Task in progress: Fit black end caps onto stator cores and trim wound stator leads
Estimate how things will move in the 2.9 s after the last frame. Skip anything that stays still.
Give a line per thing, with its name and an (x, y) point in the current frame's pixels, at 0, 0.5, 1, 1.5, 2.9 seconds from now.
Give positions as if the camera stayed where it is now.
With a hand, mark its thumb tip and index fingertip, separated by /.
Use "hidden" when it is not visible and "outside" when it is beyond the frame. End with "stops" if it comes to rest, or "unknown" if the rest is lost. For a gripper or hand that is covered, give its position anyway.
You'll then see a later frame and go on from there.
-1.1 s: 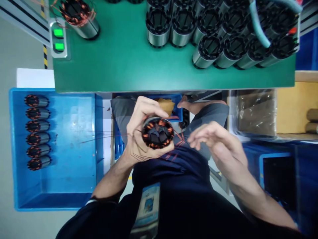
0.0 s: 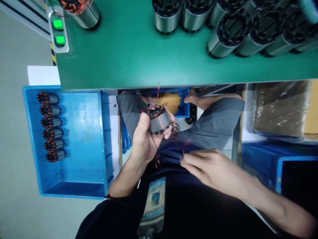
copper-wound stator: (159, 119) (170, 124) (175, 128) (185, 152) (179, 154)
left hand: (150, 115)/(166, 112) (183, 141)/(178, 118) (185, 142)/(184, 117) (206, 178)/(201, 129) (213, 174)/(199, 140)
right hand: (187, 158)/(190, 167) (185, 145)/(187, 142) (183, 153)/(191, 158) (220, 134)/(212, 144) (214, 167)/(207, 149)

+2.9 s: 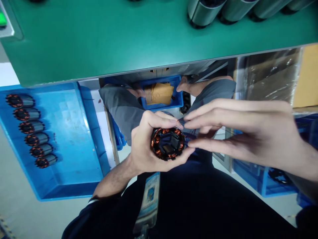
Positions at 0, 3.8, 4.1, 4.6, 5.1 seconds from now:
copper-wound stator: (168, 143) (122, 34) stops
copper-wound stator: hidden outside hidden hidden (123, 130)
left hand: (201, 159)/(180, 123) outside unknown

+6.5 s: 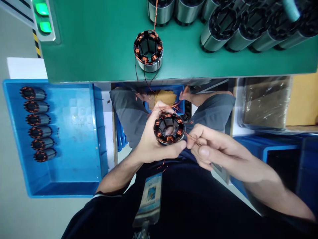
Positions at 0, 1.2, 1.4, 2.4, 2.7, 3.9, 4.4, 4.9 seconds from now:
copper-wound stator: (169, 129) (188, 162) (178, 156) (177, 143) (174, 137) (188, 150) (194, 151) (193, 147)
left hand: (188, 147)/(178, 118) (195, 178)/(211, 133) (195, 167)/(197, 143) (202, 161)/(185, 127) (189, 141)/(183, 126) (213, 171)/(204, 135) (200, 165)/(196, 138) (194, 155)/(207, 150)
right hand: (197, 146)/(190, 151) (205, 153)/(210, 151) (205, 146)/(207, 143) (201, 145)/(195, 147) (218, 144)/(209, 135) (209, 149)/(218, 156) unknown

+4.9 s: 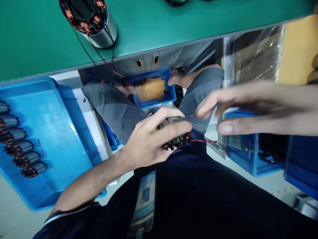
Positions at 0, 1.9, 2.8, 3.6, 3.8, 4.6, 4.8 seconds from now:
copper-wound stator: (174, 133) (141, 121) (139, 111) (132, 108) (133, 108) (139, 112) (139, 111)
cutting pliers with light blue handles: hidden hidden (189, 80) (173, 122) (174, 122) (173, 121) (161, 113)
left hand: (178, 141)/(188, 133) (155, 126)/(148, 111) (150, 123)/(136, 107) (140, 119)/(129, 109) (145, 122)/(133, 109) (151, 124)/(139, 113) (147, 116)/(138, 110)

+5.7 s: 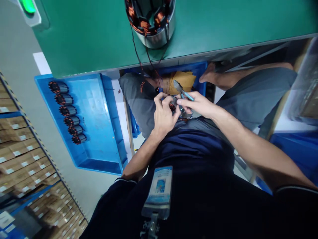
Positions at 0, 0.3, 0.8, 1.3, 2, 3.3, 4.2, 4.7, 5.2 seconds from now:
copper-wound stator: (173, 106) (184, 122) (183, 126) (186, 129) (184, 126) (185, 127) (100, 151) (84, 149) (81, 150)
cutting pliers with light blue handles: (184, 94) (213, 121) (227, 139) (225, 146) (219, 139) (208, 130) hidden hidden (173, 132)
left hand: (176, 106)/(172, 100) (184, 139)/(181, 107) (188, 144)/(188, 114) (194, 150)/(196, 121) (186, 140)/(189, 114) (178, 125)/(180, 116) (102, 155)/(87, 149) (88, 149)/(79, 147) (87, 151)/(61, 150)
right hand: (175, 101)/(179, 105) (193, 135)/(192, 128) (219, 141)/(204, 120) (220, 143)/(201, 128) (216, 138)/(196, 119) (201, 131)/(190, 118) unknown

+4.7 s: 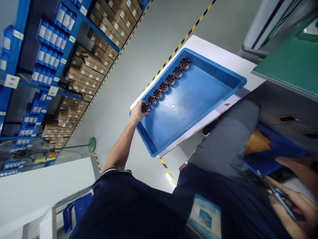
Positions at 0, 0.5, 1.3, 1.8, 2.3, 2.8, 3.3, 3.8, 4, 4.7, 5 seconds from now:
copper-wound stator: hidden hidden outside outside outside outside outside (315, 166) (278, 145) (317, 182) outside
cutting pliers with light blue handles: hidden (263, 188) outside hidden hidden outside outside outside (309, 163) outside outside
left hand: (150, 111)/(146, 104) (152, 113)/(143, 96) unknown

